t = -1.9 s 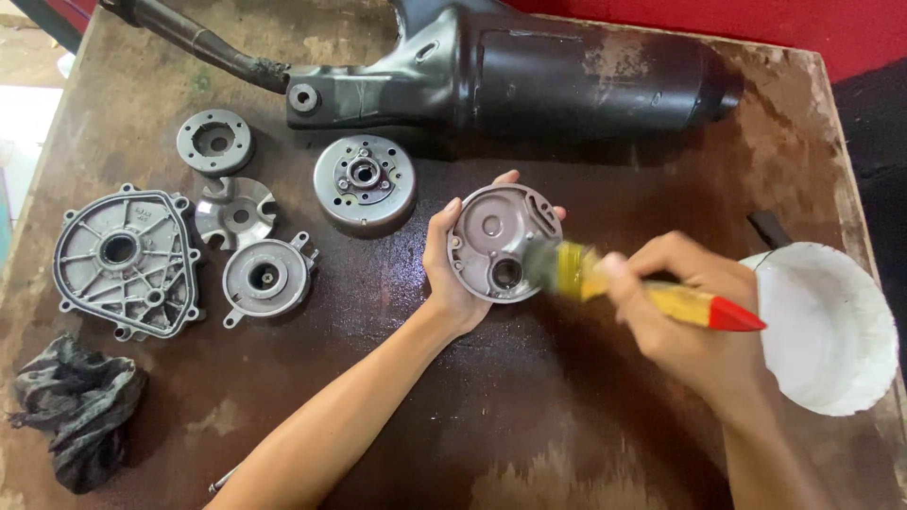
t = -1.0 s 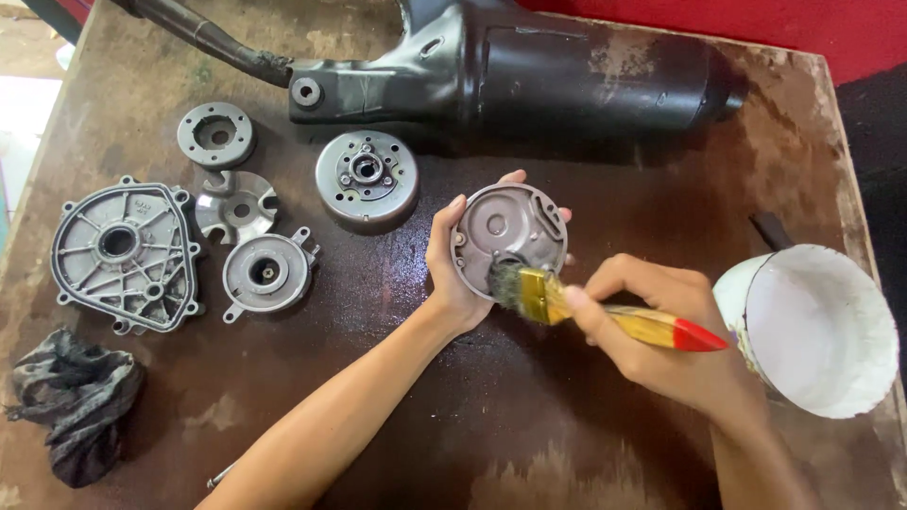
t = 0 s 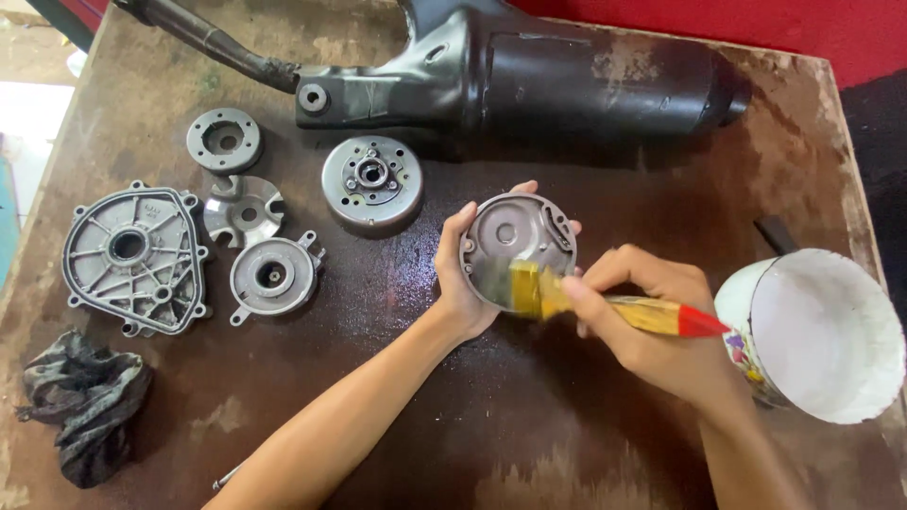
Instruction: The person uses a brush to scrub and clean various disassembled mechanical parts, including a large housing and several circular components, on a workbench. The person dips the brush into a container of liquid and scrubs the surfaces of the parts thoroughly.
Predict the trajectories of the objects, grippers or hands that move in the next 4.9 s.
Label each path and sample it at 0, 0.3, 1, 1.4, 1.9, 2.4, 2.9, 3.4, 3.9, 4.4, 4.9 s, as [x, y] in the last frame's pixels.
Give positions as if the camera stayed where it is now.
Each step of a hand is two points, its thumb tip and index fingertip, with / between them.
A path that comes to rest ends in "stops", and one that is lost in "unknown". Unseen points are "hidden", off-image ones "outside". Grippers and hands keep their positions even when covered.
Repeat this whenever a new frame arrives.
round silver metal cover: [517, 251] [521, 252] [525, 264] [529, 266] [533, 269] [532, 269] [527, 264] [524, 259] [518, 256] [514, 250] [505, 243]
yellow paintbrush with red tip: [556, 295] [552, 286] [556, 274] [578, 250] [564, 265] [565, 260] [573, 261] [565, 271] [562, 289] [574, 278] [590, 264]
left hand: [469, 201]/[539, 183] [475, 200]/[544, 185] [485, 200]/[561, 201] [490, 196]/[571, 203] [495, 200]/[572, 208] [495, 199]/[571, 208] [490, 198]/[565, 199] [478, 198]/[552, 187] [470, 200]/[540, 184] [462, 201]/[531, 179] [449, 197]/[516, 169]
right hand: [572, 288]/[585, 302] [568, 274]/[579, 286] [570, 277]/[586, 284] [590, 255]/[600, 273] [576, 280]/[584, 283] [577, 274]/[589, 282] [583, 274]/[593, 279] [575, 286]/[588, 289] [578, 291]/[596, 304] [592, 280]/[600, 289] [605, 257]/[618, 275]

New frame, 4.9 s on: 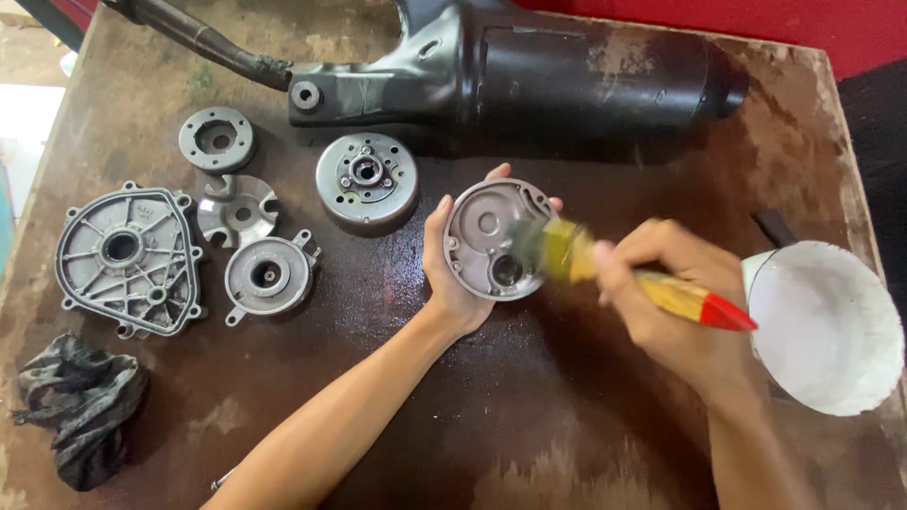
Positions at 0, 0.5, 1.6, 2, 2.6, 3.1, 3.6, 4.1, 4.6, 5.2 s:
round silver metal cover: [502, 239] [500, 239] [501, 242] [500, 242] [505, 245] [507, 245] [508, 247] [510, 249] [516, 255] [520, 262]
yellow paintbrush with red tip: [587, 259] [587, 256] [586, 284] [577, 282] [583, 279] [578, 273] [573, 270] [565, 251] [572, 249] [546, 290]
left hand: [445, 194]/[512, 166] [444, 196]/[512, 168] [445, 197]/[514, 170] [446, 197]/[511, 172] [450, 197]/[520, 172] [452, 197]/[520, 172] [453, 198]/[521, 174] [455, 199]/[525, 177] [463, 201]/[534, 184] [470, 204]/[546, 190]
right hand: [601, 252]/[614, 270] [597, 254]/[612, 273] [600, 273]/[617, 295] [584, 282]/[609, 297] [595, 269]/[611, 286] [594, 262]/[608, 282] [590, 264]/[604, 284] [575, 260]/[591, 276] [583, 261]/[596, 274] [567, 293]/[578, 300]

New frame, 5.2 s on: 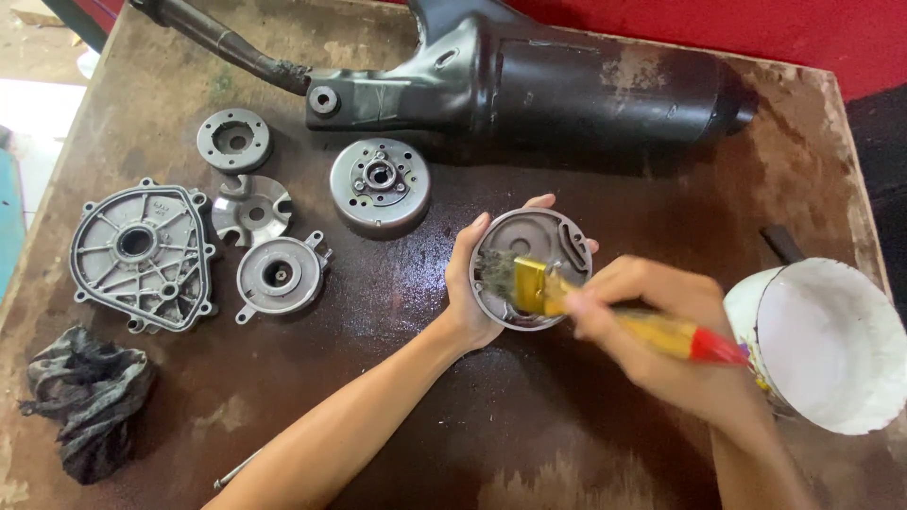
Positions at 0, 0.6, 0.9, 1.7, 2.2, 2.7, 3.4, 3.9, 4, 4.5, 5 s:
yellow paintbrush with red tip: [557, 296] [561, 299] [596, 257] [599, 254] [602, 250] [597, 258] [577, 279] [581, 259] [578, 264] [576, 266] [558, 305]
left hand: [482, 210]/[557, 198] [479, 207]/[553, 193] [478, 211]/[545, 193] [474, 207]/[536, 186] [477, 207]/[542, 187] [476, 208]/[540, 188] [480, 208]/[550, 189] stops
right hand: [578, 300]/[589, 307] [592, 285]/[601, 292] [611, 265]/[619, 273] [610, 263]/[618, 279] [617, 256]/[624, 272] [607, 263]/[614, 281] [591, 281]/[600, 296] [601, 266]/[603, 277] [591, 283]/[593, 283] [589, 284]/[596, 287] [572, 316]/[578, 324]

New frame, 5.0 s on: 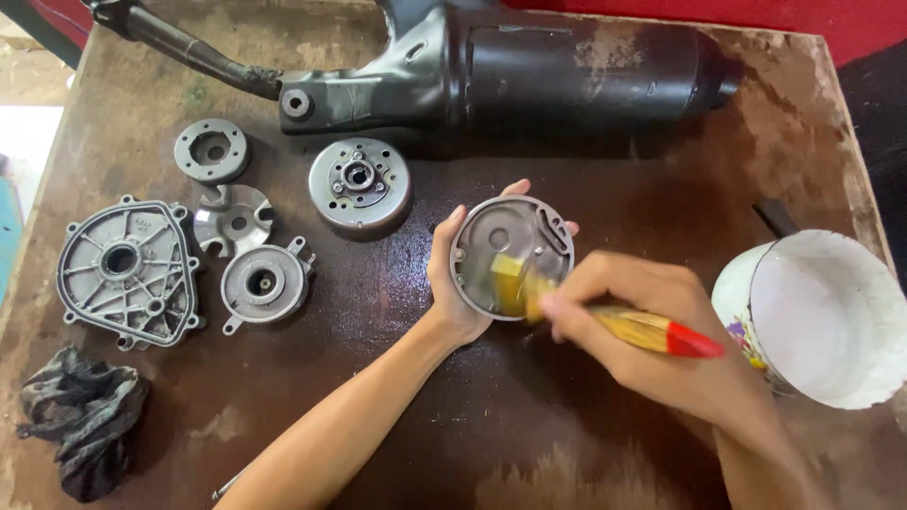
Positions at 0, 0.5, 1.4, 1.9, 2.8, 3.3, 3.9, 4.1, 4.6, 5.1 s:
yellow paintbrush with red tip: [536, 295] [540, 298] [553, 298] [561, 283] [553, 302] [562, 285] [580, 274] [595, 259] [581, 252] [554, 284]
left hand: [456, 203]/[530, 183] [457, 202]/[530, 182] [454, 203]/[527, 180] [450, 200]/[525, 174] [448, 198]/[522, 175] [450, 200]/[524, 176] [443, 202]/[513, 175] [448, 200]/[516, 175] [458, 204]/[525, 184] [466, 206]/[544, 187]
right hand: [551, 306]/[557, 313] [557, 307]/[563, 315] [568, 308]/[574, 315] [573, 295]/[581, 300] [567, 322]/[577, 321] [577, 304]/[582, 309] [590, 290]/[619, 299] [604, 265]/[625, 277] [582, 272]/[600, 277] [567, 302]/[578, 307]

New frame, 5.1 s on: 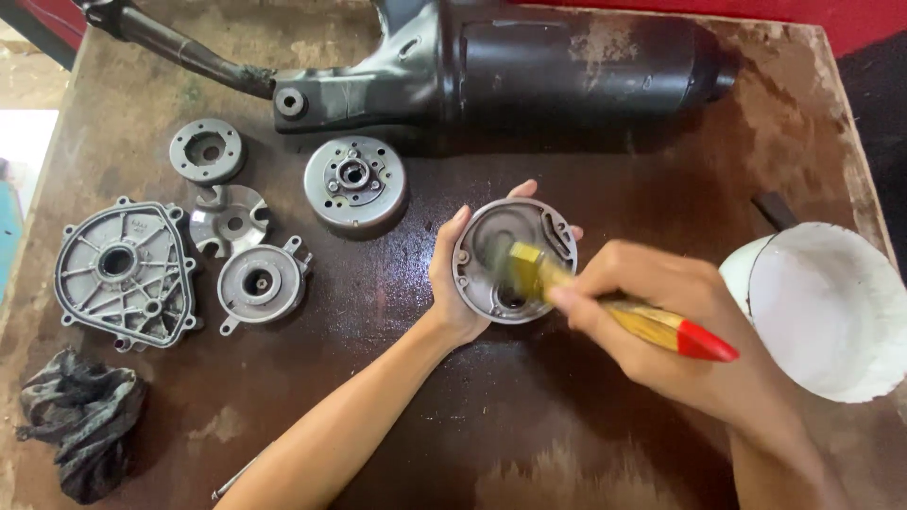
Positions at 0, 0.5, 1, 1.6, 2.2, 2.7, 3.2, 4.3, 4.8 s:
yellow paintbrush with red tip: [550, 282] [556, 262] [572, 240] [543, 283] [571, 248] [544, 282] [535, 295] [541, 291] [554, 283]
right hand: [563, 300]/[574, 305] [568, 280]/[576, 287] [581, 257]/[590, 262] [555, 303]/[562, 301] [589, 251]/[593, 260] [557, 297]/[563, 299] [553, 304]/[558, 309] [558, 301]/[562, 309] [572, 293]/[576, 304]

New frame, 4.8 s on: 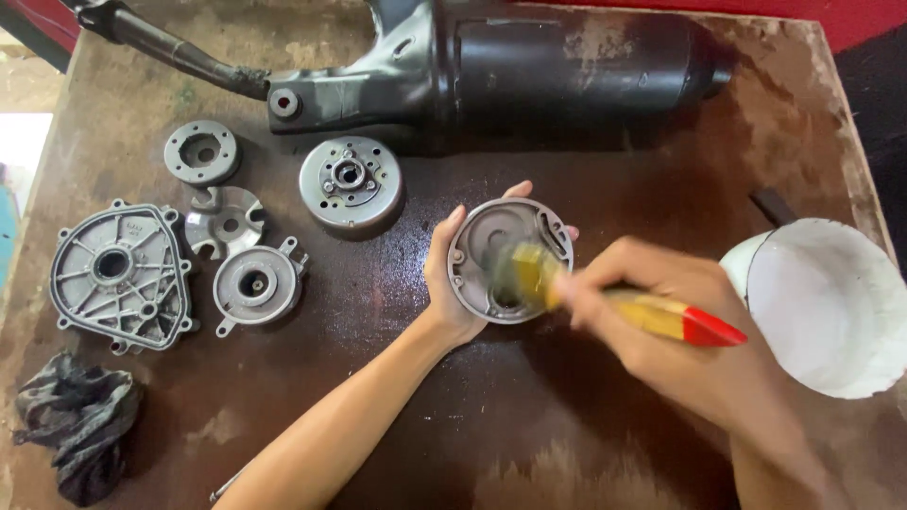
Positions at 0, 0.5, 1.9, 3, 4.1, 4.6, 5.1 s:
yellow paintbrush with red tip: [551, 282] [581, 241] [576, 237] [548, 292] [542, 282] [548, 273] [573, 241]
right hand: [569, 292]/[573, 303] [594, 247]/[599, 259] [580, 255]/[592, 261] [564, 299]/[570, 307] [556, 295]/[564, 300] [563, 278]/[570, 292] [576, 259]/[583, 263]

